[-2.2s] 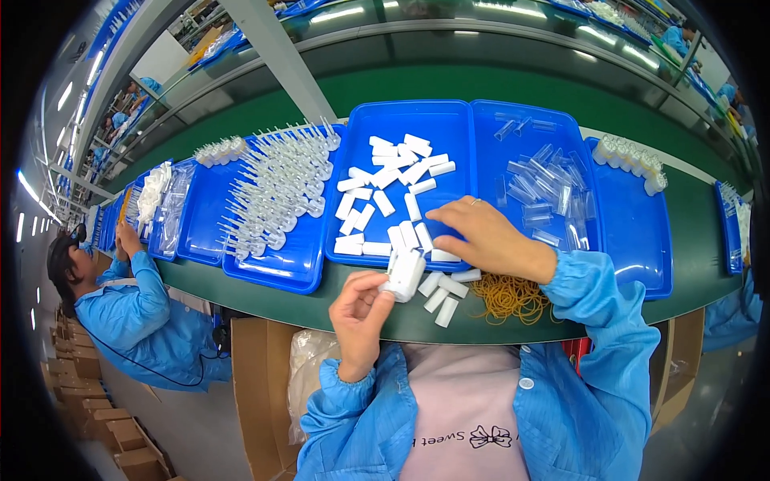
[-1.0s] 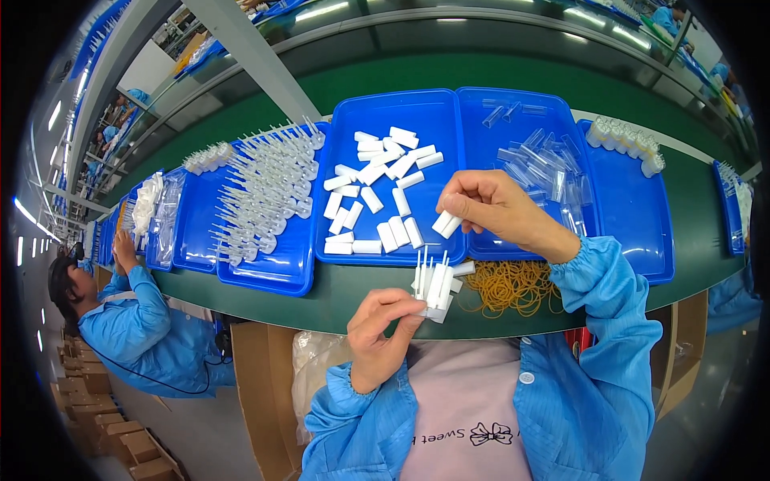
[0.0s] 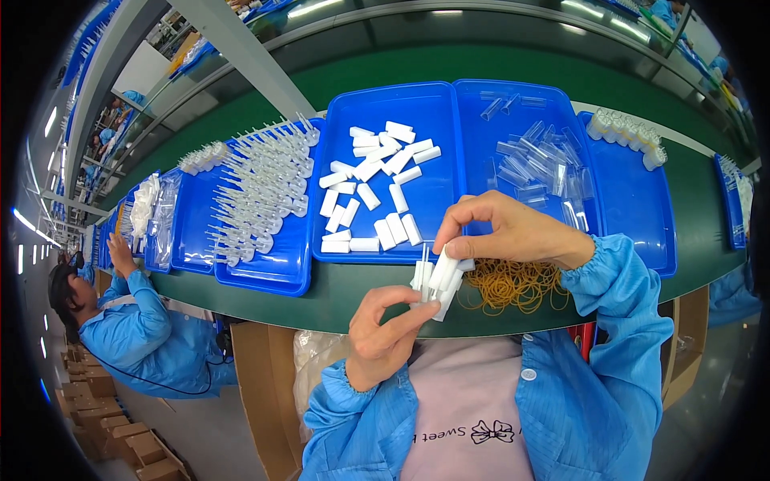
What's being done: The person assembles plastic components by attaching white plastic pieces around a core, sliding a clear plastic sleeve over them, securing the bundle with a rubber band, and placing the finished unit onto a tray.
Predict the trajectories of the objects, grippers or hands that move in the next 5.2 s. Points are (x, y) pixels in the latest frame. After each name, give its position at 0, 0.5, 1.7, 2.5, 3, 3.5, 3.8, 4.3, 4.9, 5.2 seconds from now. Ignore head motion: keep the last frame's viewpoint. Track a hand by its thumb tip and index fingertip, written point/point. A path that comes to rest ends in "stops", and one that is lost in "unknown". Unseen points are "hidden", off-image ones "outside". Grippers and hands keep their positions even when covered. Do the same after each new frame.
white pronged plastic core assembly: (437, 290) (436, 288) (445, 306) (443, 301) (398, 268) (403, 274) (418, 283) (413, 288) (419, 284) (419, 288)
single white plastic piece: (466, 265) (466, 265) (457, 258) (456, 297) hidden hidden hidden hidden hidden hidden
clear plastic sleeve: hidden hidden hidden hidden hidden (497, 184) (457, 240) (449, 262) (453, 263) (446, 273)
left hand: (421, 316)/(431, 302) (418, 303)/(412, 289) (422, 328)/(425, 317) (446, 330)/(425, 291) (380, 275)/(397, 248) (400, 289)/(402, 255) (417, 299)/(392, 257) (416, 306)/(393, 270) (416, 299)/(399, 270) (419, 301)/(409, 277)
right hand: (448, 259)/(445, 259) (451, 255)/(448, 245) (478, 253)/(470, 245) (459, 307)/(453, 293) (493, 179)/(483, 156) (493, 195)/(488, 178) (454, 251)/(457, 224) (435, 286)/(446, 246) (442, 281)/(460, 249) (443, 285)/(460, 255)

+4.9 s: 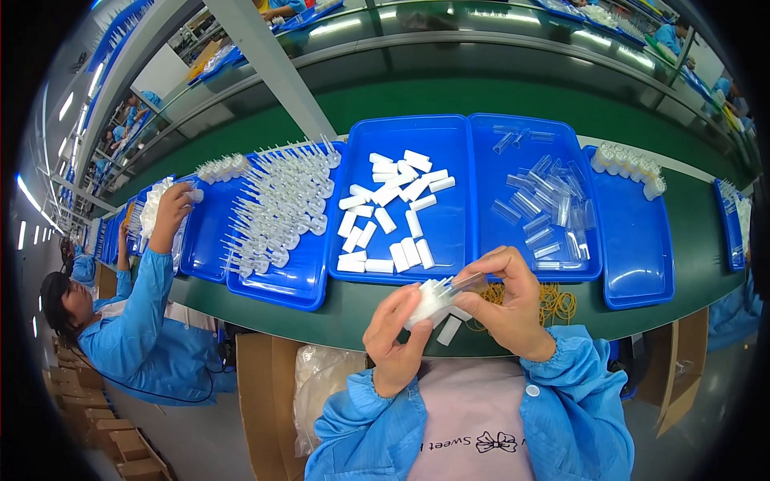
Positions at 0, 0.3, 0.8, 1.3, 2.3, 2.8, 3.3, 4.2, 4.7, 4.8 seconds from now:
white pronged plastic core assembly: (431, 304) (431, 307) (432, 305) (436, 295) (449, 301) (435, 290) (446, 294) (455, 303) (459, 308) (458, 312)
clear plastic sleeve: (464, 285) (458, 293) (467, 289) (475, 281) (464, 304) hidden hidden hidden hidden hidden
clear plastic sleeve: (546, 250) (546, 250) (546, 250) (546, 250) (546, 250) (532, 253) (517, 256) (500, 276) (500, 281) (500, 289)
left hand: (427, 318)/(414, 290) (430, 320)/(423, 297) (435, 317)/(429, 294) (417, 312)/(408, 283) (437, 323)/(426, 295) (420, 312)/(409, 286) (430, 318)/(416, 290) (449, 331)/(433, 298) (453, 337)/(440, 307) (451, 340)/(440, 311)
right hand: (453, 301)/(472, 272) (454, 305)/(472, 277) (460, 301)/(473, 274) (486, 284)/(487, 265) (471, 306)/(474, 289) (533, 245)/(531, 233) (525, 246)/(527, 214) (514, 284)/(515, 246) (519, 284)/(516, 246) (517, 295)/(519, 257)

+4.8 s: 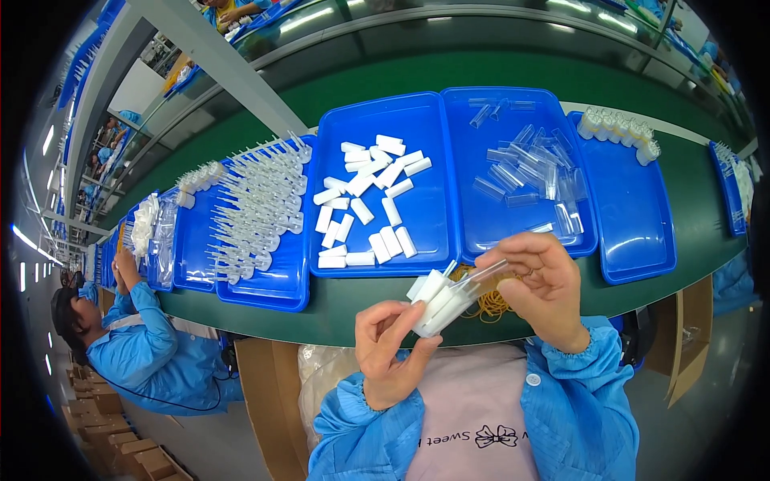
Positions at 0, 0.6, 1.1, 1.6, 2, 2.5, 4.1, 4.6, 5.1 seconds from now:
white pronged plastic core assembly: (442, 304) (444, 306) (442, 300) (447, 289) (446, 295) (451, 305) (457, 307) (460, 309) (462, 310)
clear plastic sleeve: (484, 277) (481, 283) (479, 286) (484, 284) (487, 286) (467, 304) hidden hidden hidden
clear plastic sleeve: (541, 228) (541, 228) (541, 228) (541, 228) (541, 228) (541, 228) (505, 275) (495, 293) (493, 294)
left hand: (438, 334)/(421, 306) (437, 336)/(427, 309) (435, 328)/(429, 305) (424, 305)/(414, 274) (421, 315)/(412, 280) (435, 327)/(423, 299) (450, 340)/(426, 310) (453, 341)/(444, 311) (457, 341)/(450, 311)
right hand: (502, 283)/(500, 242) (499, 290)/(489, 264) (491, 288)/(486, 270) (496, 286)/(496, 266) (500, 288)/(503, 271) (481, 311)/(482, 299) (512, 267)/(509, 253) (508, 281)/(509, 273) (496, 285)/(500, 278)

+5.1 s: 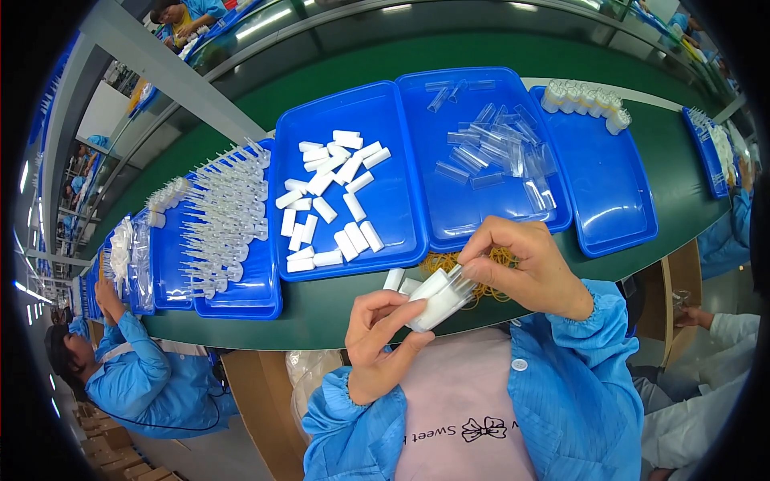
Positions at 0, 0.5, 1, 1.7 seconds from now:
white pronged plastic core assembly: (434, 301) (426, 286) (422, 289) (420, 303)
clear plastic sleeve: (458, 284) (456, 264) (460, 269) (448, 280)
left hand: (433, 333)/(420, 303) (423, 321)/(408, 291) (404, 310)/(388, 280) (415, 332)/(381, 308)
right hand: (464, 272)/(468, 264) (466, 262)/(463, 252) (466, 267)/(466, 254) (444, 309)/(447, 298)

